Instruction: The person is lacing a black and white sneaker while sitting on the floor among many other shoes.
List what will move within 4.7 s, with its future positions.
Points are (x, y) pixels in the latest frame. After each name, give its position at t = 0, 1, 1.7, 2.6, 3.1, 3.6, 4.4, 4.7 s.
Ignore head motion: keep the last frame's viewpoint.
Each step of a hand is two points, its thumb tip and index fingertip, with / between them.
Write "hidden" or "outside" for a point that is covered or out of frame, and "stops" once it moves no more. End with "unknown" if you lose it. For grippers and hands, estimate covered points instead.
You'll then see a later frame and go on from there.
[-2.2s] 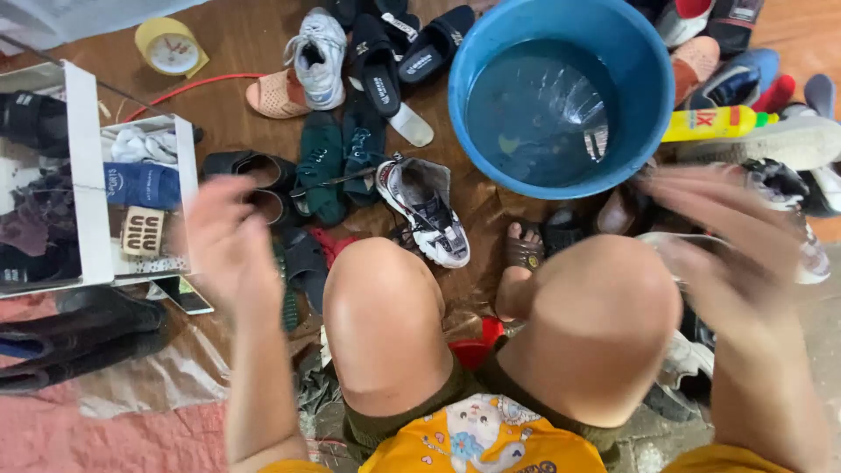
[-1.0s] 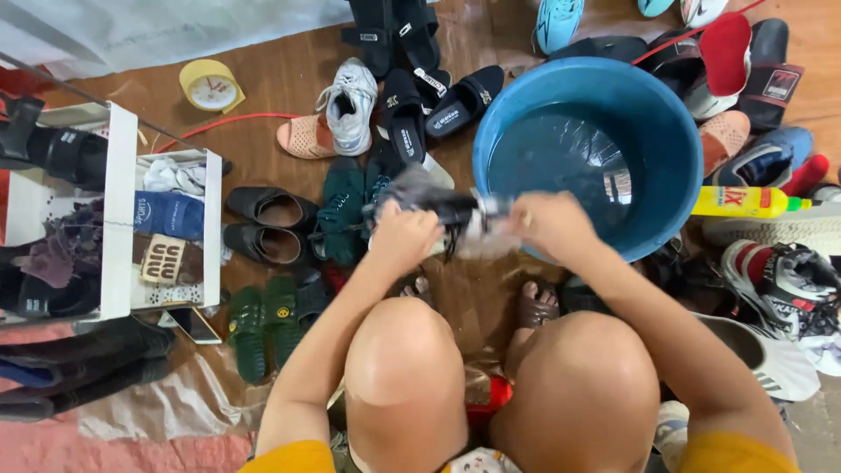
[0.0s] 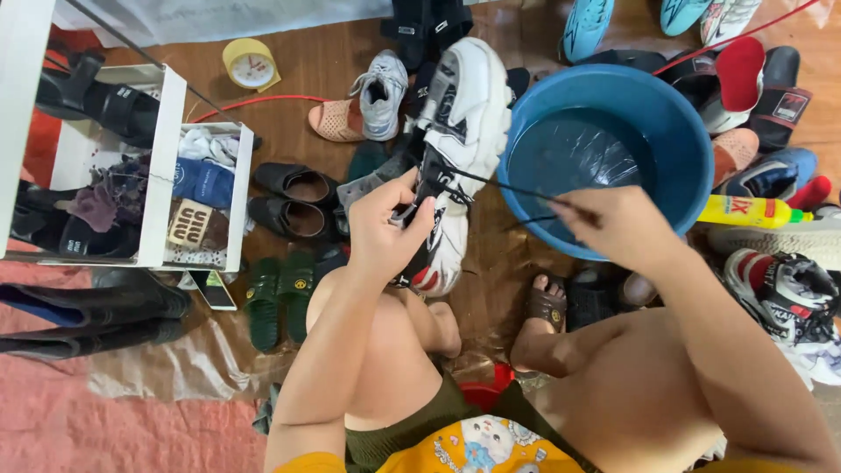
black and white sneaker: (451, 160) (454, 154) (448, 149) (458, 163) (459, 154) (483, 161) (514, 191) (518, 183)
black shoelace: (506, 187) (496, 192) (563, 154) (601, 178) (583, 192) (548, 219) (540, 166) (550, 161)
left hand: (431, 199)/(418, 208) (439, 192)/(426, 203) (440, 194)/(426, 202) (446, 201)/(434, 202) (451, 197)/(440, 205) (482, 203)/(464, 214) (489, 206)/(469, 185) (464, 197)/(467, 191)
right hand: (566, 211)/(556, 202) (526, 208)/(520, 201) (685, 123)/(681, 116) (804, 187)/(788, 171) unknown

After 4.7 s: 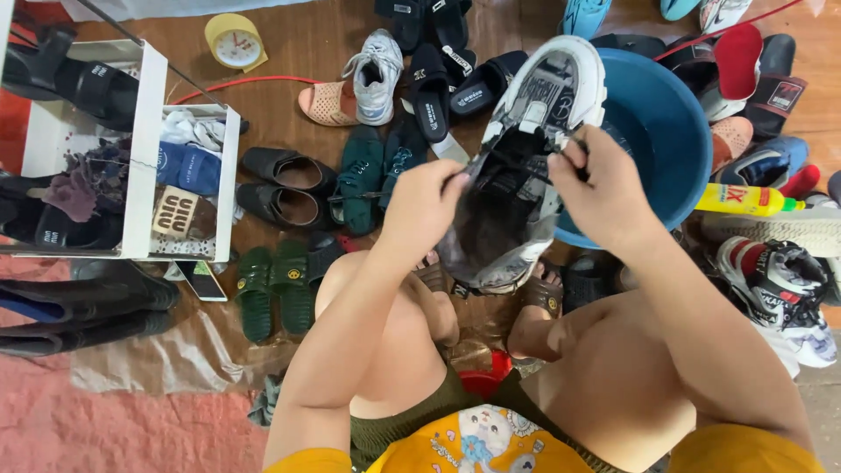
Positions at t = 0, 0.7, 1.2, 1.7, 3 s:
black and white sneaker: (523, 164) (499, 173) (521, 169) (520, 173) (519, 222)
black shoelace: (562, 142) (564, 211) (500, 178) (489, 183) (498, 178)
left hand: (467, 179)/(469, 173) (426, 171)/(431, 169) (453, 180)/(461, 180) (455, 185)/(463, 186) (499, 206)/(497, 198)
right hand: (557, 153)/(575, 169) (598, 148)/(588, 145) (507, 173)/(499, 173) (502, 176)/(501, 175) (515, 194)/(518, 191)

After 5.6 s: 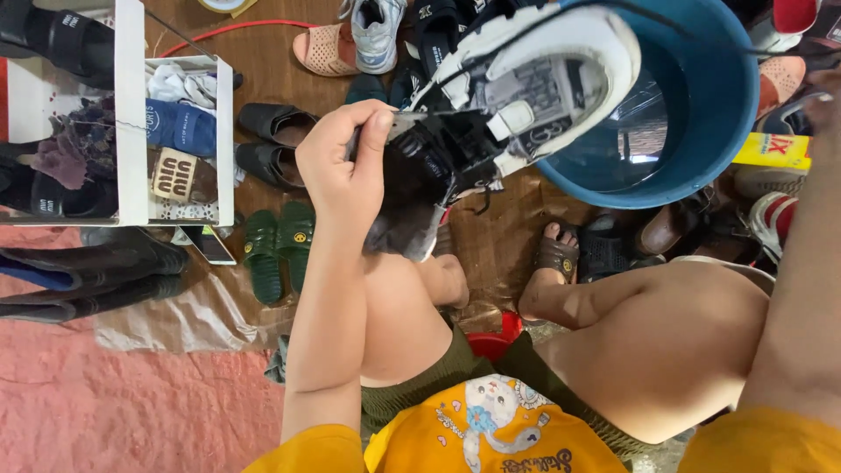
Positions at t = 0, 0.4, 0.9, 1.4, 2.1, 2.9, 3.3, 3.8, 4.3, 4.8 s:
black and white sneaker: (493, 121) (493, 108) (481, 93) (483, 97) (496, 103) (494, 101) (516, 108) (524, 105) (528, 112) (532, 120)
black shoelace: (657, 18) (465, 37) (505, 157) (589, 93) (655, 111) (652, 149) (519, 57) (538, 50) (535, 58) (532, 64)
left hand: (385, 118)/(389, 112) (380, 112)/(382, 105) (377, 108)/(381, 103) (390, 104)/(392, 102) (405, 107)/(407, 103) (411, 106)/(413, 102) (442, 116)/(444, 108) (458, 122)/(457, 115) (465, 124)/(465, 115) (468, 128)/(469, 114)
right hand: (840, 42)/(815, 44) (720, 73)/(717, 93) (512, 216)/(495, 180) (705, 29)/(669, 29) outside/(839, 70) (838, 46)/(782, 38) (529, 154)/(509, 128) (494, 127)/(493, 132) (486, 133)/(490, 138) (486, 136)/(500, 134)

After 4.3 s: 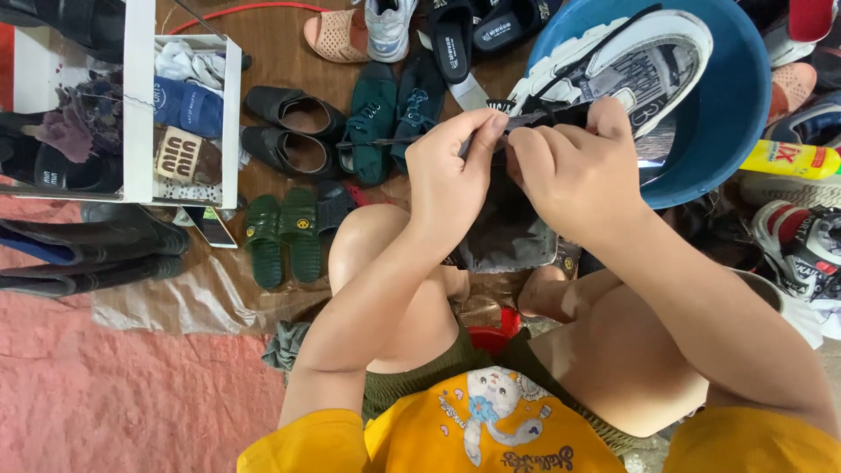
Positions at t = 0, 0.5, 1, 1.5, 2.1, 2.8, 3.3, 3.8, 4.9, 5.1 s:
black and white sneaker: (565, 116) (567, 124) (566, 130) (552, 146) (548, 152) (547, 169) (552, 173) (561, 170) (565, 171) (569, 171)
black shoelace: (578, 59) (571, 64) (541, 87) (557, 93) (545, 101) (551, 119) (536, 129) (465, 100) (386, 107) (432, 98)
left hand: (497, 125)/(497, 115) (500, 129)/(501, 114) (510, 137)/(512, 122) (517, 143)/(520, 128) (508, 136)/(513, 125) (512, 142)/(518, 143) (503, 136)/(514, 135) (339, 61)/(351, 49) (210, 68)/(221, 60) (285, 70)/(283, 60)
right hand: (518, 135)/(524, 142) (515, 137)/(533, 136) (520, 161)/(542, 137) (522, 151)/(565, 121) (566, 141)/(560, 112) (560, 150)/(553, 146) (566, 155)/(560, 147) (587, 144)/(582, 139) (596, 146)/(591, 142) (605, 141)/(599, 135)

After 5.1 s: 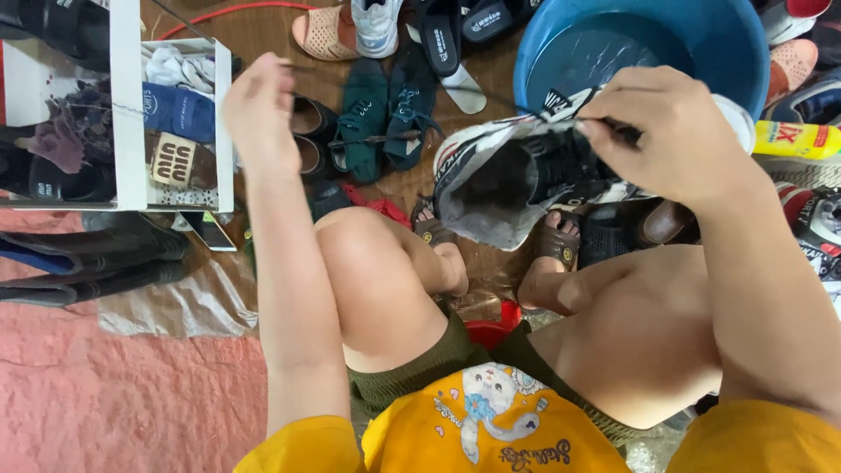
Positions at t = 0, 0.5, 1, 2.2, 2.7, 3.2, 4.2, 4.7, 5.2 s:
black and white sneaker: (559, 158) (557, 132) (529, 134) (533, 166) (522, 171) (513, 181) (505, 154) (492, 145) (497, 141)
black shoelace: (420, 89) (537, 88) (509, 102) (567, 118) (545, 114) (597, 104) (649, 89) (648, 83) (651, 94)
left hand: (270, 67)/(268, 56) (519, 136)/(502, 60) (476, 115)/(486, 94) (447, 140)/(462, 115) (444, 145)/(463, 113) (447, 154)/(472, 124) (422, 128)/(437, 94) (408, 114)/(415, 83) (418, 107)/(424, 79)
right hand: (595, 125)/(587, 119) (590, 102)/(585, 92) (599, 92)/(592, 83) (606, 97)/(610, 88) (596, 71)/(567, 82) outside outside outside outside/(825, 5)

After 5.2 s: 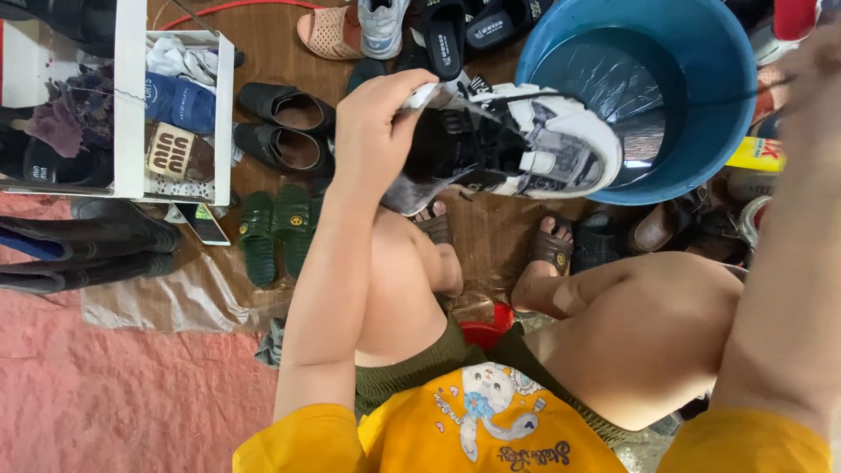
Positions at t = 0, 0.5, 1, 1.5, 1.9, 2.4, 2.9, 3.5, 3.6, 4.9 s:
black and white sneaker: (499, 142) (497, 141) (502, 142) (544, 114) (531, 174) (509, 199) (500, 225) (495, 236) (492, 237) (423, 138)
black shoelace: (644, 105) (530, 104) (538, 126) (546, 146) (552, 161) (522, 173) (501, 197) (492, 210) (488, 212) (516, 179)
left hand: (423, 106)/(430, 78) (443, 112)/(454, 82) (472, 115)/(485, 87) (480, 169)/(497, 104) (468, 153)/(463, 151) (463, 157)/(451, 164) (462, 170)/(448, 180) (462, 165)/(446, 176) (459, 155)/(443, 168) (399, 86)/(379, 106)
right hand: (826, 37)/(807, 27) (518, 113)/(527, 99) (534, 109)/(539, 105) (601, 75)/(608, 81) (565, 108)/(568, 111) (562, 108)/(541, 114) (510, 193)/(503, 185) (511, 215)/(520, 201) (501, 212)/(501, 203) (756, 202)/(641, 201)

